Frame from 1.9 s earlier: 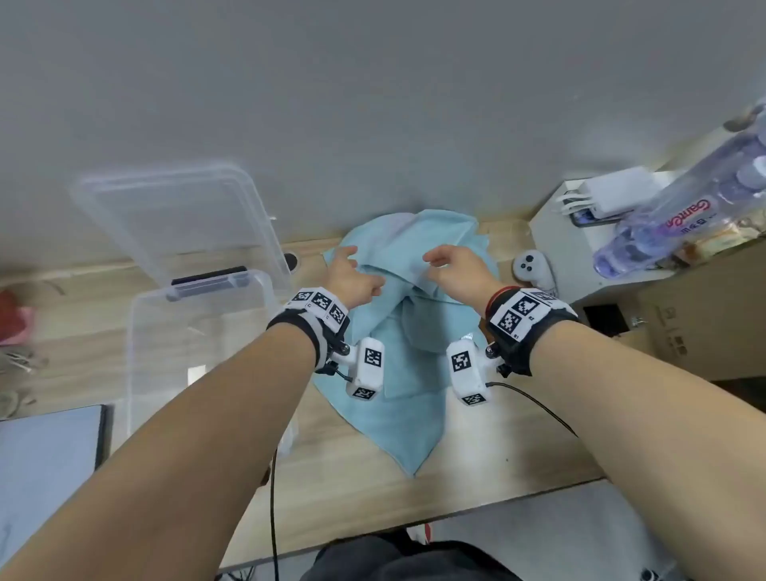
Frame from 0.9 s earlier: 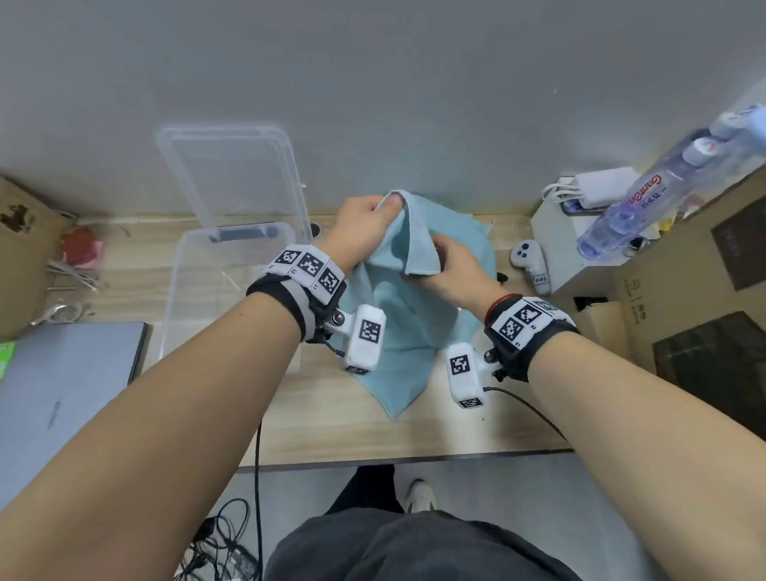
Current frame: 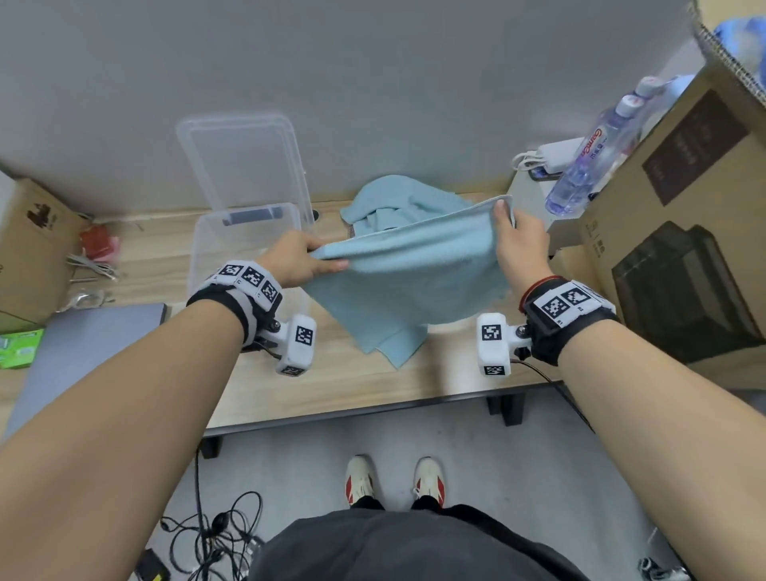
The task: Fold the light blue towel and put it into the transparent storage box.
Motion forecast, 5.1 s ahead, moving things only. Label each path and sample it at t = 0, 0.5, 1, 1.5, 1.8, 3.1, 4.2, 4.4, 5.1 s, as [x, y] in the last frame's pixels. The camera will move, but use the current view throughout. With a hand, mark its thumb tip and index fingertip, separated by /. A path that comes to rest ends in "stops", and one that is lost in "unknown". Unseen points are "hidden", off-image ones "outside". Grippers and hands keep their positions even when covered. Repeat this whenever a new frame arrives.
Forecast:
light blue towel: [413, 271] [408, 261] [427, 239] [423, 349] [423, 354] [422, 343] [435, 353] [407, 351] [398, 345]
left hand: [349, 264]/[330, 269] [324, 194]/[327, 202] [345, 222]/[334, 204] [364, 356]/[346, 363] [361, 342]/[356, 345] [366, 308]/[348, 304] [412, 356]/[422, 354] [387, 366]/[389, 363] [380, 361]/[371, 370]
right hand: [502, 202]/[500, 233] [525, 206]/[512, 230] [544, 214]/[529, 229] [511, 348]/[505, 357] [505, 338]/[500, 347] [491, 307]/[497, 318] [466, 335]/[465, 329] [427, 336]/[432, 338] [383, 350]/[381, 353]

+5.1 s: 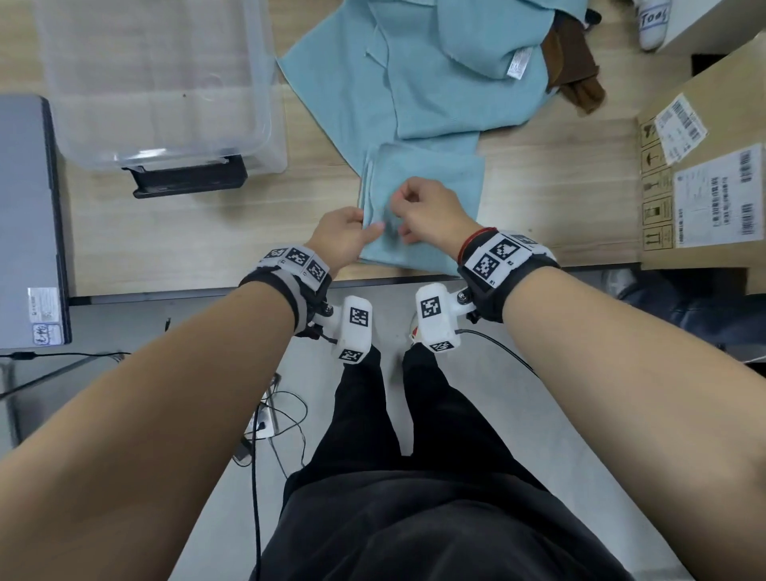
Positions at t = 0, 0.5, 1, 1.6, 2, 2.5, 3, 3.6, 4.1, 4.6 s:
light blue towel: [421, 198] [404, 212] [401, 222] [393, 231] [383, 231] [379, 224] [376, 209] [377, 203] stops
light blue towel: [347, 90] [347, 90] [396, 111] [391, 117] stops
left hand: [391, 219]/[376, 230] [359, 233]/[350, 216] [331, 212]/[355, 192] [347, 199]/[342, 170] [317, 205]/[351, 199] [370, 274]/[365, 247] [353, 232]/[346, 238] [342, 184]/[332, 218] [338, 190]/[319, 219] [353, 176]/[341, 204]
right hand: [397, 203]/[393, 207] [432, 194]/[442, 161] [493, 155]/[513, 132] [442, 209]/[453, 190] [435, 232]/[408, 209] [411, 292]/[403, 263] [403, 219]/[413, 207] [418, 181]/[426, 191] [417, 168]/[439, 193] [416, 167]/[434, 188]

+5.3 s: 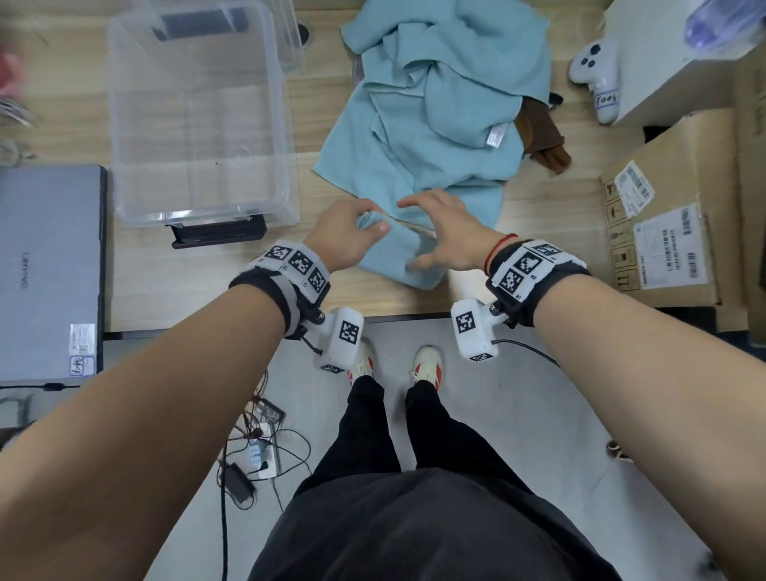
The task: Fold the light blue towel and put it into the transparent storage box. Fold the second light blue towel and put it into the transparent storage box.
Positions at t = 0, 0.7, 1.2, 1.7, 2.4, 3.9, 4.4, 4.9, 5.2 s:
light blue towel: [399, 252] [303, 139] [183, 79] [208, 95] [216, 85] [222, 102] stops
left hand: [386, 223]/[381, 226] [237, 96]/[221, 98] [115, 55]/[110, 54] [155, 79]/[158, 84] [175, 108]/[199, 101] [391, 96]/[397, 67] [429, 83]/[433, 57] [418, 82]/[431, 63] [421, 45]/[430, 28]
right hand: [407, 266]/[405, 211] [356, 131]/[381, 129] [232, 65]/[236, 52] [250, 65]/[257, 68] [240, 89]/[230, 77] [462, 125]/[470, 106] [483, 88]/[486, 87] [459, 112]/[451, 105] [461, 88]/[464, 78]

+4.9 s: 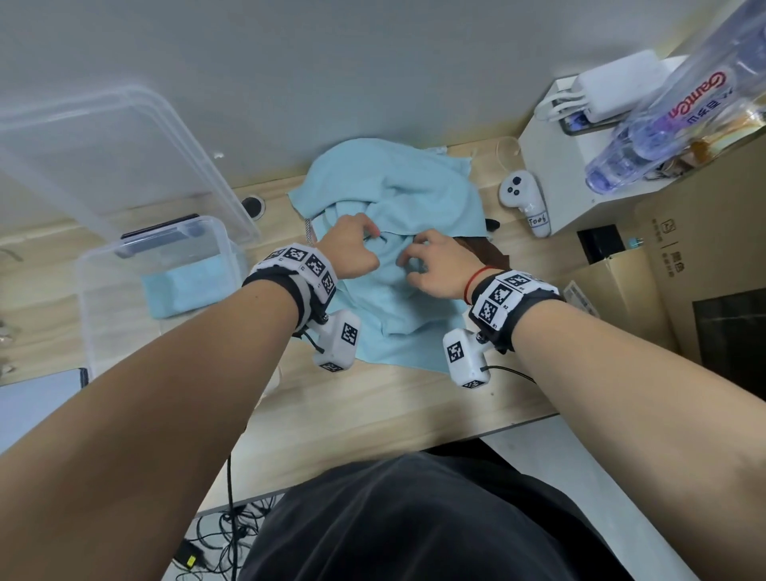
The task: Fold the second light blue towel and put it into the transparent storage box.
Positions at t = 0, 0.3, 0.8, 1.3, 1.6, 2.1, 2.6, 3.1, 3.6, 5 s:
light blue towel: [389, 192] [390, 191] [380, 179] [352, 193] [358, 270] [380, 327] [414, 260] [408, 335] [412, 380] [409, 365]
left hand: [365, 260]/[374, 236] [361, 236]/[366, 215] [327, 129]/[351, 116] [286, 149]/[280, 177] [275, 271]/[266, 292] [282, 358]/[277, 348] [227, 313]/[228, 302] [326, 400]/[322, 421] [339, 425]/[324, 461] [312, 355]/[306, 358]
right hand: [408, 277]/[399, 265] [405, 258]/[406, 244] [429, 196]/[423, 185] [388, 203]/[415, 209] [392, 335]/[422, 321] [454, 354]/[473, 354] [653, 254]/[623, 250] [513, 392]/[510, 384] [497, 418]/[500, 413] [484, 319]/[498, 321]

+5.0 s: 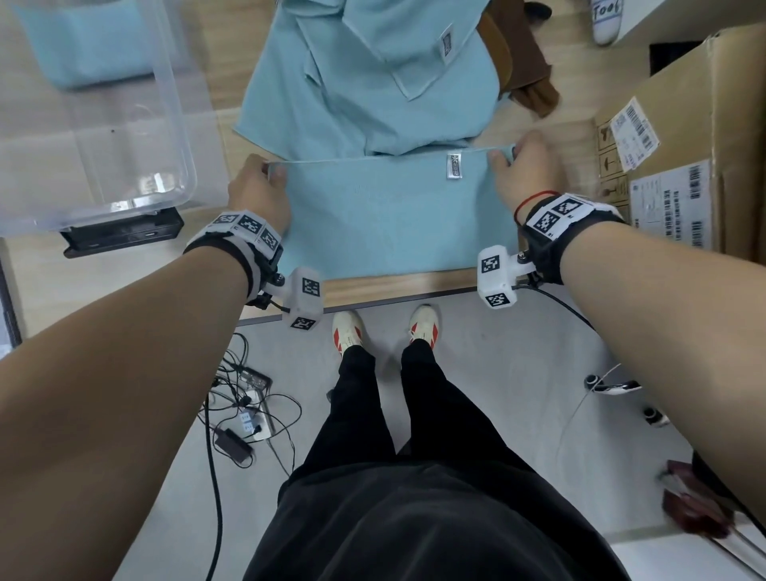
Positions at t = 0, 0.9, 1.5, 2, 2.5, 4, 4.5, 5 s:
light blue towel: [395, 216] [407, 236] [387, 257] [331, 256] [332, 240] [360, 251] [356, 235] [363, 226]
left hand: [273, 166]/[267, 173] [407, 284]/[401, 257] [357, 271]/[367, 266] [292, 263]/[303, 277] [305, 272]/[305, 277] [333, 287]/[343, 249] [333, 289]/[334, 250] [319, 222]/[296, 259]
right hand: [500, 150]/[516, 156] [488, 245]/[508, 232] [438, 252]/[431, 242] [319, 267]/[324, 269] [305, 267]/[311, 263] [394, 323]/[377, 281] [398, 247]/[390, 246] [396, 209]/[407, 219]

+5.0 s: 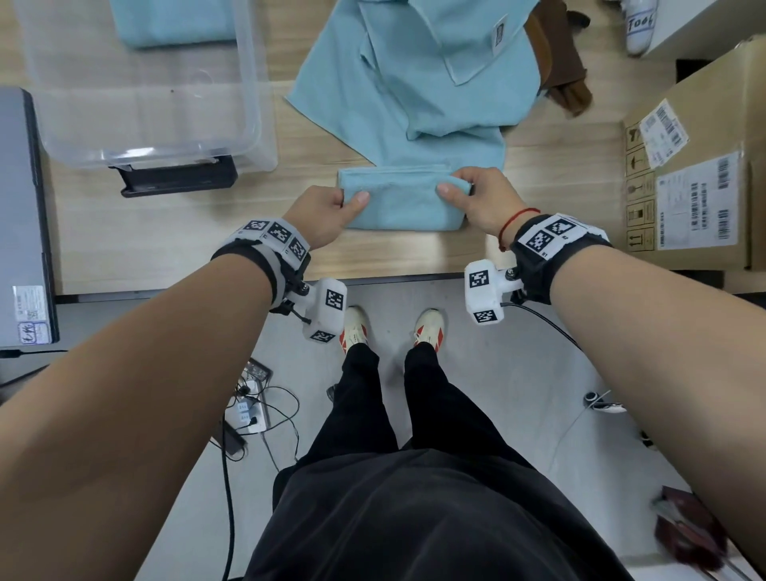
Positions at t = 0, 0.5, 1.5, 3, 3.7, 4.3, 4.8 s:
light blue towel: [402, 199] [396, 198] [394, 199] [376, 84] outside outside outside
left hand: [363, 191]/[335, 225] [346, 177]/[323, 203] [353, 178]/[335, 181] [294, 20]/[267, 34] outside outside outside
right hand: [437, 184]/[444, 198] [429, 168]/[440, 171] [408, 212]/[420, 163] [451, 67]/[463, 72] outside outside outside

